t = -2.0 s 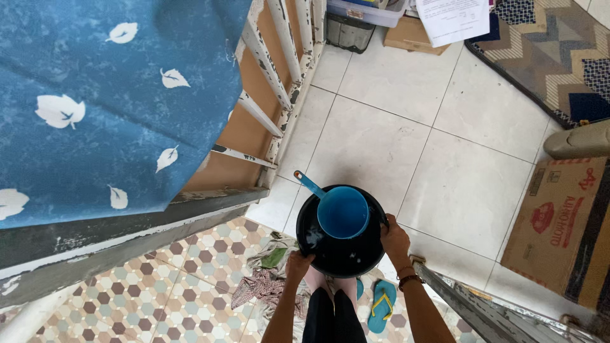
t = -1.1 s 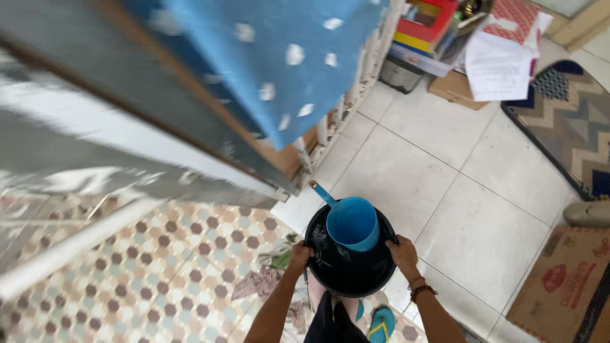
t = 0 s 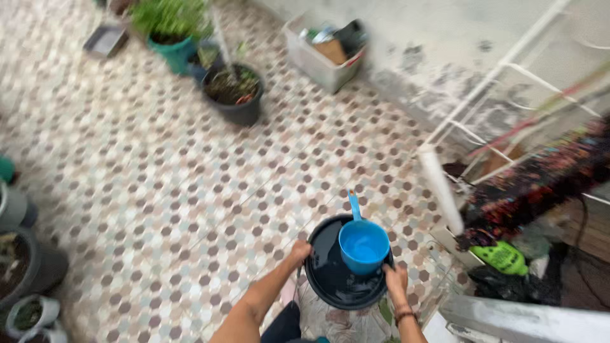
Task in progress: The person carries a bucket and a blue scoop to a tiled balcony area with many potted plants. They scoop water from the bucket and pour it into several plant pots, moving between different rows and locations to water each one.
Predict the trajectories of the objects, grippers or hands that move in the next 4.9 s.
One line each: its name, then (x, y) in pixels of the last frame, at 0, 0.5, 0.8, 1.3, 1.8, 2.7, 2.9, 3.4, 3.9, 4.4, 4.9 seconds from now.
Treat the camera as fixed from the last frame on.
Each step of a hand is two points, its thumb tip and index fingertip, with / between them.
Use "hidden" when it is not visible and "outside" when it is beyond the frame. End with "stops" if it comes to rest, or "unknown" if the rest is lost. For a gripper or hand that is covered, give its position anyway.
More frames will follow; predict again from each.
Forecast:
black plastic bucket: (346, 265) (265, 198) (234, 167) (220, 148) (221, 150) (216, 147) stops
blue plastic water scoop: (363, 245) (267, 171) (228, 140) (208, 128) (212, 135) (203, 135) (207, 135) (219, 138) (218, 144) (214, 140) (199, 121)
scissors with orange and dark handles: (298, 274) (234, 232) (214, 204) (209, 186) (213, 180) (210, 184) (215, 194) (210, 203) (206, 189) stops
left hand: (314, 246)/(314, 249) (235, 203)/(233, 200) (207, 176)/(209, 172) (201, 162)/(203, 164) (206, 162)/(205, 161) (205, 169)/(200, 171) (204, 180)/(203, 184) (202, 193)/(204, 197) (205, 195)/(205, 198) (209, 188)/(209, 197) (197, 144)/(190, 158)
right hand: (381, 260)/(385, 264) (287, 178)/(290, 181) (253, 145)/(256, 146) (226, 124)/(231, 126) (232, 133)/(236, 132) (205, 129)/(196, 130) (200, 132)/(197, 133) (213, 130)/(213, 131) (224, 137)/(220, 135) (225, 150)/(211, 140) (208, 125)/(213, 120)

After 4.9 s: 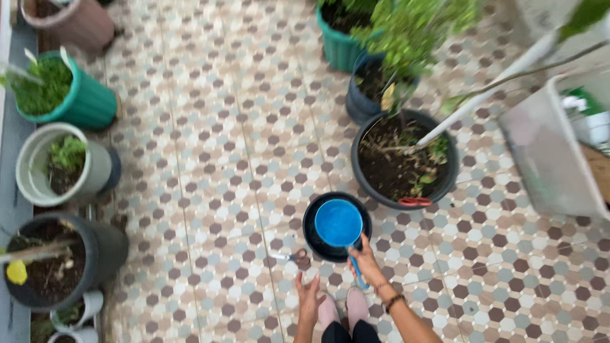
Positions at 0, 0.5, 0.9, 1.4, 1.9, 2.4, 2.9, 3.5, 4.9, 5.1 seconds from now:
blue plastic water scoop: (338, 223) (363, 215) (411, 176) (467, 122) (468, 96) (446, 120) (420, 136) (378, 160) (397, 175) (412, 173)
small white scrap: hidden hidden hidden hidden hidden hidden hidden hidden (466, 167) (533, 177)
left hand: (318, 275)/(298, 271) (347, 238)/(316, 214) (401, 195)/(352, 173) (470, 126)/(400, 111) (470, 100)/(400, 84) (441, 121)/(385, 108) (411, 140)/(367, 135) (369, 168)/(350, 161) (388, 185)/(359, 178) (404, 181)/(370, 176)
right hand: (349, 248)/(358, 231) (381, 268)/(391, 239) (473, 173)/(456, 191) (453, 117)/(443, 116) (437, 97)/(433, 99) (439, 132)/(430, 133) (457, 162)/(448, 153) (401, 173)/(401, 157) (463, 171)/(466, 167) (532, 175)/(532, 172)

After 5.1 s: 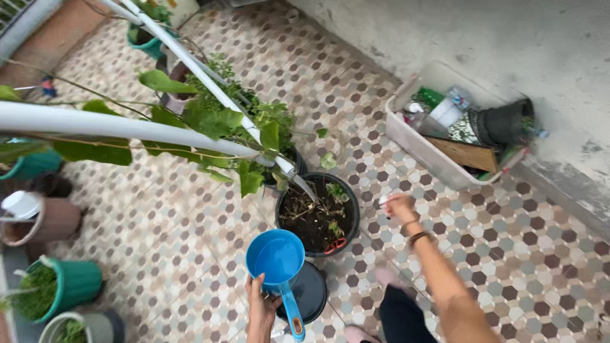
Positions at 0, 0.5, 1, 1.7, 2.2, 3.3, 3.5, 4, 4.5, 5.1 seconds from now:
blue plastic water scoop: (275, 257) (302, 240) (319, 232) (312, 228) (307, 222) (269, 247) (262, 273) (237, 335) outside (286, 304)
small white scrap: (383, 200) (459, 76) hidden hidden hidden hidden hidden hidden hidden hidden
left hand: (260, 275)/(252, 272) (295, 255)/(278, 258) (317, 239)/(292, 251) (310, 236)/(286, 247) (301, 233)/(284, 245) (262, 270)/(252, 278) (255, 297)/(247, 305) outside outside outside
right hand: (384, 198)/(383, 195) (417, 117)/(412, 116) (321, 212)/(316, 217) (313, 206)/(313, 211) (301, 200)/(303, 208) (295, 202)/(291, 200) (297, 195)/(297, 197) (269, 245)/(277, 250) outside (298, 320)/(299, 304)

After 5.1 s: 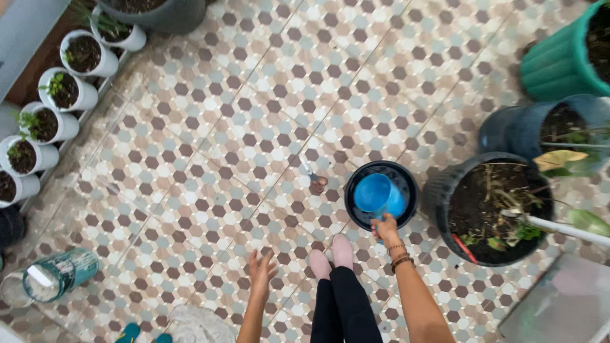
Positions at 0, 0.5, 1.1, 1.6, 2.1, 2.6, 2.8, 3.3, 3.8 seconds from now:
blue plastic water scoop: (377, 195) (382, 196) (385, 208) (349, 212) (66, 272) outside outside outside outside
left hand: (269, 253)/(255, 248) (282, 313)/(269, 311) (287, 318)/(274, 314) (306, 286)/(265, 267) (41, 327)/(66, 283) outside outside outside outside
right hand: (370, 219)/(380, 210) (365, 218)/(376, 215) (365, 226)/(370, 230) (326, 237)/(333, 234) (147, 303)/(156, 294) outside outside outside outside

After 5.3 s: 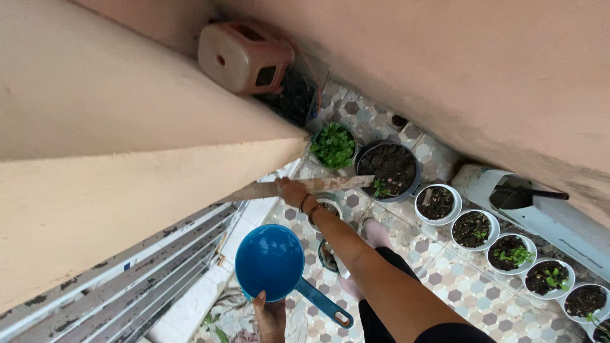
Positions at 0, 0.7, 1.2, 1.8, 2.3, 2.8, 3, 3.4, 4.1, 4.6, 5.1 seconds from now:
blue plastic water scoop: (270, 262) (267, 292) (277, 308) (273, 323) (287, 323) (289, 297) (290, 284) (301, 259) (302, 209) (324, 220) (365, 230)
long wooden slat: (276, 189) (253, 191) (279, 218) (405, 238) (463, 159) (276, 42) (318, 58) stops
left hand: (262, 292)/(259, 273) (262, 328)/(261, 299) outside/(266, 317) outside/(262, 327) outside/(269, 324) (281, 332)/(272, 299) (282, 323)/(275, 290) (292, 293)/(273, 263) (294, 237)/(272, 216) (311, 251)/(286, 215) (355, 253)/(327, 216)
right hand: (280, 191)/(278, 180) (289, 184)/(284, 177) (317, 244)/(321, 218) (482, 317)/(489, 291) (491, 274)/(509, 244) (355, 104)/(357, 74) (343, 111)/(341, 100) (356, 170)/(357, 180) (308, 156)/(306, 166) (346, 163)/(340, 163) (387, 174)/(377, 178)

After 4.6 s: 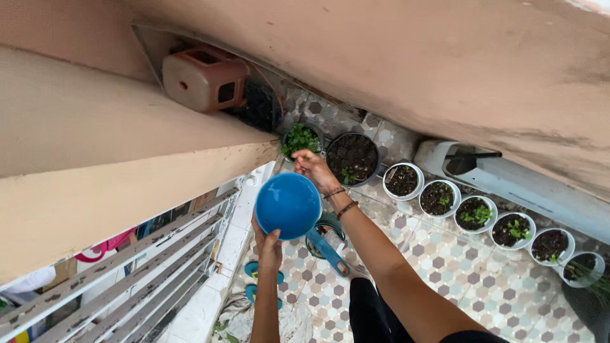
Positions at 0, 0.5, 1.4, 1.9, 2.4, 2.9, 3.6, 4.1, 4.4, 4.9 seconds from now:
blue plastic water scoop: (288, 206) (325, 209) (330, 210) (364, 225) (410, 242) (414, 244) (468, 261) (487, 262) (495, 261) (526, 271)
left hand: (278, 232)/(257, 207) (318, 229)/(292, 203) (321, 229)/(294, 204) (353, 246)/(325, 213) (401, 258)/(374, 219) (406, 264)/(379, 223) (463, 278)/(436, 230) (483, 283)/(449, 231) (492, 282)/(458, 231) (521, 286)/(501, 237)
right hand: (299, 155)/(295, 157) (342, 160)/(334, 165) (355, 183)/(348, 174) (394, 186)/(389, 185) (422, 205)/(410, 200) (422, 213)/(422, 202) (473, 224)/(467, 215) (483, 214)/(474, 217) (488, 226)/(488, 223) (532, 232)/(513, 238)

